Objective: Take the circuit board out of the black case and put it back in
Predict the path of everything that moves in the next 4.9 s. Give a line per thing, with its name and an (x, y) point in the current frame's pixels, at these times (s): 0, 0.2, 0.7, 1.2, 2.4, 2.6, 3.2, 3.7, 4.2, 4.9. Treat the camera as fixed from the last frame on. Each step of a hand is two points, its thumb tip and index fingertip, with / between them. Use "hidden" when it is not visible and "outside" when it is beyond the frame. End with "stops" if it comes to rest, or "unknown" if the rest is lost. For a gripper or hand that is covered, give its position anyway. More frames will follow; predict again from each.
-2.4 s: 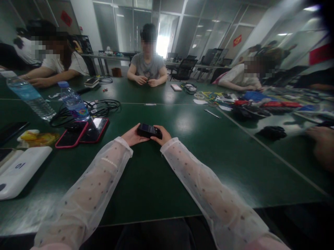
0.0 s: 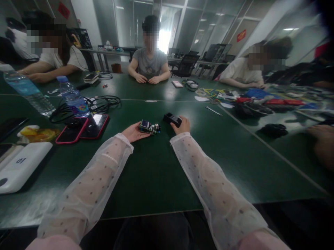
black plastic case: (173, 120) (171, 120) (158, 120) (152, 128) (152, 129) (152, 128) (152, 128) (157, 124) (176, 120) (176, 120)
right hand: (172, 124)/(179, 116) (172, 124)/(177, 117) (159, 126)/(163, 116) (154, 134)/(156, 123) (154, 136)/(155, 123) (153, 136)/(155, 123) (153, 135)/(156, 124) (158, 129)/(161, 119) (176, 125)/(181, 117) (176, 125)/(182, 118)

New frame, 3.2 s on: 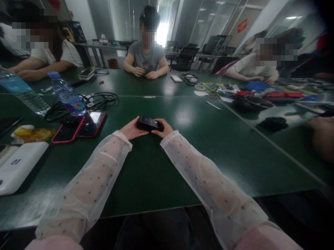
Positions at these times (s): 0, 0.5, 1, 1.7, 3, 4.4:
black plastic case: (150, 124) (155, 120) (175, 116) (175, 116) (171, 111) (150, 125)
right hand: (152, 132)/(154, 121) (157, 126)/(160, 116) (175, 121)/(180, 113) (175, 121)/(181, 113) (171, 117)/(176, 110) (152, 133)/(153, 120)

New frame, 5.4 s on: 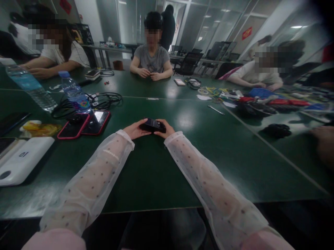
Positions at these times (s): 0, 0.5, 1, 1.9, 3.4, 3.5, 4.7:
black plastic case: (153, 126) (153, 125) (153, 125) (181, 112) (178, 117) (175, 116) (155, 121)
right hand: (155, 133)/(156, 121) (155, 133)/(156, 121) (154, 133)/(156, 121) (178, 117)/(186, 110) (178, 122)/(183, 115) (174, 121)/(180, 114) (158, 128)/(160, 116)

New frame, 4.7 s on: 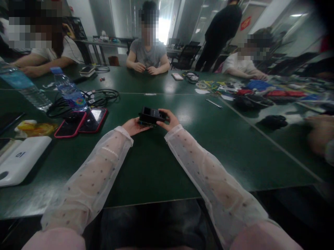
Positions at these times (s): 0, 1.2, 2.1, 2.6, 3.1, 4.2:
black plastic case: (153, 116) (151, 121) (152, 122) (152, 121) (151, 121) (180, 109)
right hand: (156, 123)/(158, 111) (154, 129)/(155, 117) (154, 129)/(154, 117) (154, 129)/(155, 117) (154, 129)/(155, 117) (179, 115)/(186, 107)

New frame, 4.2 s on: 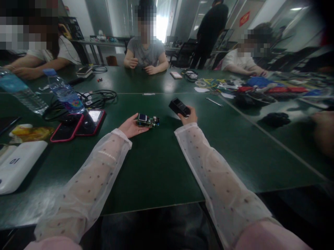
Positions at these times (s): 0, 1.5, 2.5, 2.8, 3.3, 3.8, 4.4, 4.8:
black plastic case: (180, 108) (164, 108) (154, 117) (152, 119) (151, 123) stops
left hand: (139, 114)/(145, 118) (140, 115)/(146, 118) (139, 114)/(148, 119) (139, 113)/(147, 117) (142, 114)/(148, 117) (144, 119)/(147, 118) (141, 113)/(147, 117) (140, 114)/(146, 117)
right hand: (178, 115)/(185, 107) (166, 115)/(170, 105) (157, 125)/(158, 111) (155, 127)/(156, 113) (154, 131)/(154, 118) stops

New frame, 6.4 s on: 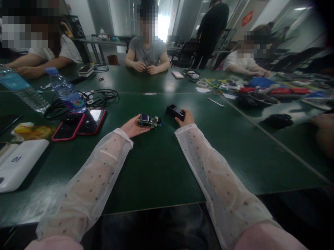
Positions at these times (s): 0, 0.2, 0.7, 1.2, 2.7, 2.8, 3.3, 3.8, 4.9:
black plastic case: (176, 112) (176, 113) (175, 113) (176, 113) (153, 123) (152, 123) (151, 123) (151, 122) (170, 110)
right hand: (176, 119)/(181, 110) (176, 119)/(181, 110) (176, 119)/(182, 110) (176, 119)/(182, 110) (155, 131)/(155, 118) (155, 131)/(155, 118) (154, 130)/(155, 118) (153, 131)/(154, 118) (170, 118)/(175, 109)

